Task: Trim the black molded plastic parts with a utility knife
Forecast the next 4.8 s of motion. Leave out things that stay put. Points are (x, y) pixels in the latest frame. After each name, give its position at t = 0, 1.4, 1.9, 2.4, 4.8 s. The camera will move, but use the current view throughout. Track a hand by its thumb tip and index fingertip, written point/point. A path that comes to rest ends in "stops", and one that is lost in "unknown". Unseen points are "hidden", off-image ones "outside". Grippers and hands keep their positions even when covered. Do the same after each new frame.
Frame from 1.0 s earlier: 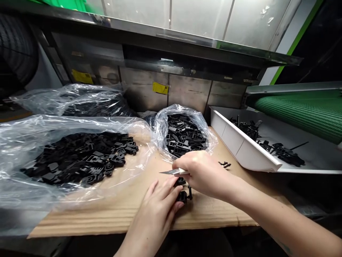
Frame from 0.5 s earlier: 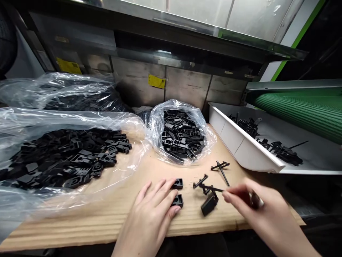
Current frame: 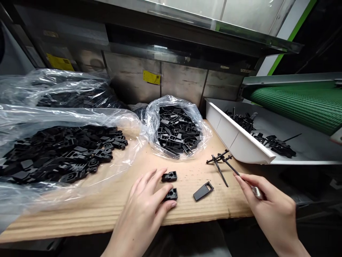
utility knife: (257, 191) hidden hidden (209, 216) (202, 206)
black plastic clip block: (171, 194) hidden hidden (192, 203) (188, 202)
black plastic clip block: (169, 176) hidden hidden (179, 185) (179, 185)

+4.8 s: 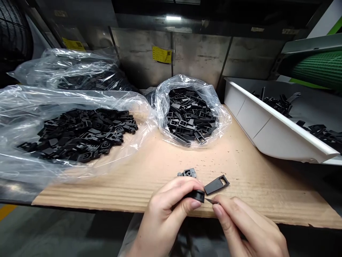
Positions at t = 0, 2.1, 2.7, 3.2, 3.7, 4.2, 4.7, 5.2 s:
utility knife: (213, 202) (214, 207) (219, 204) (223, 206) (228, 209) (222, 218) (211, 225) (213, 224)
black plastic clip block: (196, 196) (198, 201) (204, 206) (206, 211) (202, 198) (205, 230) (202, 237) (202, 240)
left hand: (197, 197)/(207, 193) (203, 205)/(214, 205) (193, 207)/(209, 200) (198, 211)/(215, 207) (196, 191)/(209, 197) (207, 197)/(199, 231) (207, 203)/(193, 239) (205, 205)/(191, 239)
right hand: (218, 212)/(211, 203) (217, 212)/(213, 203) (223, 212)/(214, 208) (220, 231)/(212, 238) (237, 227)/(220, 203) (236, 222)/(226, 232) (218, 224)/(218, 243) (220, 227)/(228, 249)

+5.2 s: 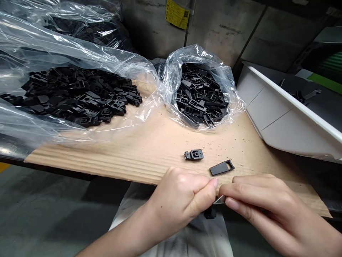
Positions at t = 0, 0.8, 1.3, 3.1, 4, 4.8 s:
utility knife: (221, 200) (255, 199) (232, 194) (255, 196) hidden (232, 186)
black plastic clip block: (210, 212) (210, 215) (213, 201) hidden hidden hidden
black plastic clip block: (194, 154) (194, 154) (194, 154) (219, 177) (222, 182) (224, 185)
left hand: (215, 182)/(199, 210) (215, 187)/(204, 217) (210, 182)/(211, 203) (214, 168)/(227, 176) (225, 187)/(231, 191) (222, 188)/(235, 184)
right hand: (229, 203)/(235, 221) (223, 206)/(226, 223) (240, 204)/(227, 204) (232, 200)/(235, 175) unknown

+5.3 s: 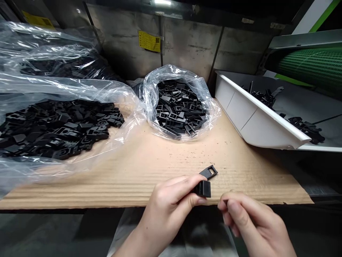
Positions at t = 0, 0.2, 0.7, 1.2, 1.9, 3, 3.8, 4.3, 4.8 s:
utility knife: (225, 188) (231, 185) (217, 189) (205, 194) (223, 203) (209, 196) hidden hidden (211, 202)
black plastic clip block: (203, 188) (208, 209) (190, 183) (193, 189) (193, 191) (195, 190) (196, 188) (193, 194) (198, 204)
left hand: (202, 196)/(213, 190) (205, 212)/(218, 198) (197, 188)/(204, 175) (193, 194)/(205, 191) (196, 197)/(206, 186) (199, 196)/(209, 199) (190, 197)/(204, 180) (190, 201)/(199, 185) (193, 209)/(203, 211)
right hand: (221, 205)/(216, 216) (219, 185)/(218, 197) (220, 199)/(214, 191) (210, 198)/(200, 204) (220, 209)/(207, 195) (213, 204)/(205, 195) unknown

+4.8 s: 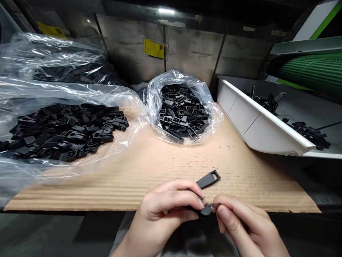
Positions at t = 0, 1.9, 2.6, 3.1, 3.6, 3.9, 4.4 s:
utility knife: (215, 207) hidden (209, 190) (208, 191) (211, 175) (216, 179) (241, 189)
flat black plastic lever with square hole: (208, 179) (192, 185) (193, 186) (193, 186) (196, 188) (195, 189) (207, 191)
left hand: (197, 214)/(208, 217) (191, 188)/(200, 182) (186, 195)/(194, 191) (187, 196)/(196, 193) (185, 196)/(194, 195) (187, 197)/(195, 196) (201, 196)/(206, 188)

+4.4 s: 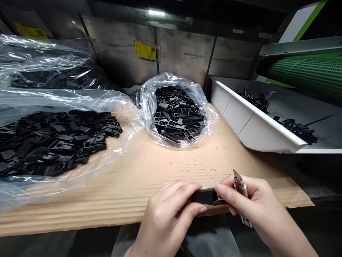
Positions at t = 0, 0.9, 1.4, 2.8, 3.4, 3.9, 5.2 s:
utility knife: (241, 191) (221, 203) (236, 201) (230, 199) (212, 185) (213, 201) (213, 200)
flat black plastic lever with square hole: (207, 196) (205, 194) (204, 193) (190, 190) (198, 194) stops
left hand: (202, 201)/(206, 193) (190, 193)/(205, 189) (188, 194)/(203, 192) (197, 190)/(200, 187) (199, 196)/(209, 200) (202, 194)/(212, 200) (202, 195)/(211, 199)
right hand: (213, 185)/(222, 206) (237, 210)/(222, 199) (240, 205)/(221, 195) (230, 210)/(218, 194) (217, 195)/(209, 190) (217, 212)/(209, 206) (218, 207)/(211, 200)

